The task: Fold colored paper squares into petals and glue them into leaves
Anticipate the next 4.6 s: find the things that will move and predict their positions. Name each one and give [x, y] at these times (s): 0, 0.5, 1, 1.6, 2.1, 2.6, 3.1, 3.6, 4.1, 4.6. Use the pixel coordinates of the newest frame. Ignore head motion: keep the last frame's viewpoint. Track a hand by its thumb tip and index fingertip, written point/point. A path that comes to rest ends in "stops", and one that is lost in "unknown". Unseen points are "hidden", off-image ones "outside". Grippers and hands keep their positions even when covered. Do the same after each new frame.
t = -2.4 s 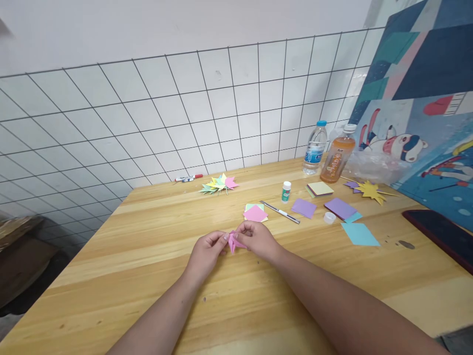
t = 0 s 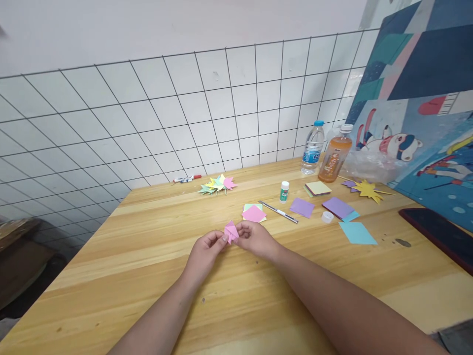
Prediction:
left hand: [230, 236]/[230, 242] [229, 236]/[230, 241] [231, 237]/[231, 244] [230, 239]/[228, 240] [226, 232]/[226, 234] [233, 238]/[232, 237] [231, 238]/[228, 227] [235, 238]/[231, 236] [228, 237]/[223, 221] [230, 243]/[228, 230]
right hand: [231, 242]/[231, 234] [229, 242]/[234, 240] [232, 241]/[236, 244] [236, 238]/[235, 226] [230, 233]/[227, 231] [233, 236]/[232, 239] [227, 241]/[230, 235] [231, 239]/[234, 241] [236, 238]/[238, 240] [228, 245]/[229, 227]

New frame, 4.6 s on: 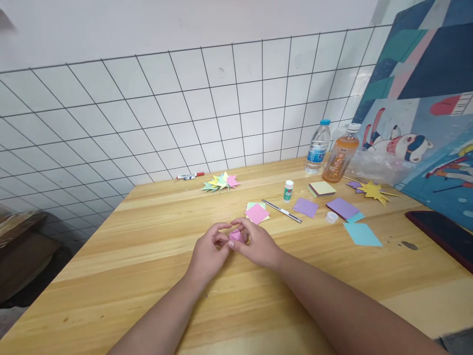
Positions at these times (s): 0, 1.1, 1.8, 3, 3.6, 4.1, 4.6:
left hand: [233, 241]/[231, 227] [232, 233]/[230, 232] [228, 233]/[228, 231] [235, 237]/[237, 235] [232, 237]/[234, 236] [233, 237]/[231, 228] [232, 237]/[230, 226]
right hand: [231, 243]/[232, 224] [239, 233]/[231, 233] [240, 233]/[231, 234] [242, 235]/[236, 235] [242, 238]/[236, 235] [242, 238]/[236, 238] [243, 237]/[234, 233]

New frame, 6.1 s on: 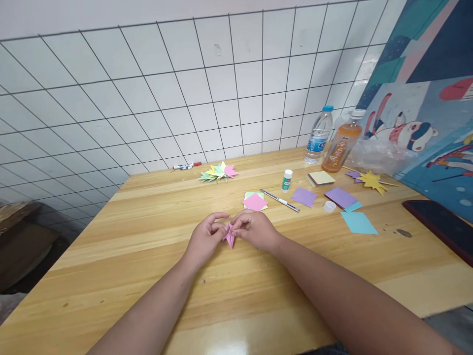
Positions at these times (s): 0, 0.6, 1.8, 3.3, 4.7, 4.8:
left hand: [233, 225]/[230, 217] [232, 225]/[230, 217] [231, 225]/[229, 229] [230, 223]/[230, 231] [236, 230]/[236, 234] [238, 232]/[237, 235]

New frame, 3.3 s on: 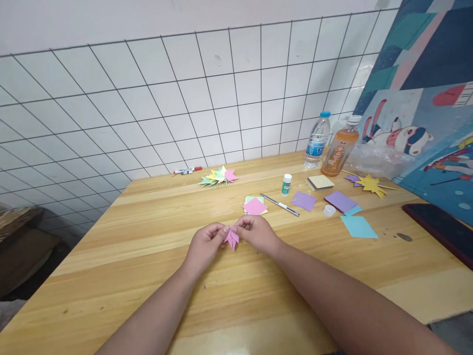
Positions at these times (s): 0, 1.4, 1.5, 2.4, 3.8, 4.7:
folded pink paper petal: [232, 238] [236, 243] [237, 244] [229, 237] [228, 232] [226, 230]
left hand: [230, 228]/[231, 236] [237, 235]/[236, 238] [238, 236]/[238, 240] [229, 227]/[227, 232] [231, 231]/[228, 232] [236, 234]/[234, 236]

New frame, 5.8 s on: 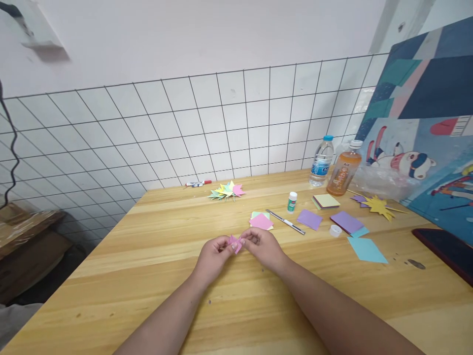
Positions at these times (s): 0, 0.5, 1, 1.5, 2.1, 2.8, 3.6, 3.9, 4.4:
folded pink paper petal: [236, 244] [218, 234] [209, 232] stops
pink paper square: [261, 222] [258, 224] [258, 224] [258, 227] [237, 241] stops
left hand: [238, 244]/[238, 251] [222, 237]/[222, 227] [213, 229]/[212, 220] [231, 243]/[232, 250] [227, 236]/[239, 250] [235, 244]/[240, 250] [235, 244]/[235, 255] [235, 243]/[232, 255] [234, 243]/[231, 258]
right hand: [242, 239]/[241, 239] [262, 231]/[259, 224] [259, 229]/[258, 225] [260, 230]/[260, 233] [243, 245]/[232, 246] [243, 238]/[244, 239] [238, 243]/[242, 240] [239, 241]/[246, 240] [241, 239]/[245, 237]

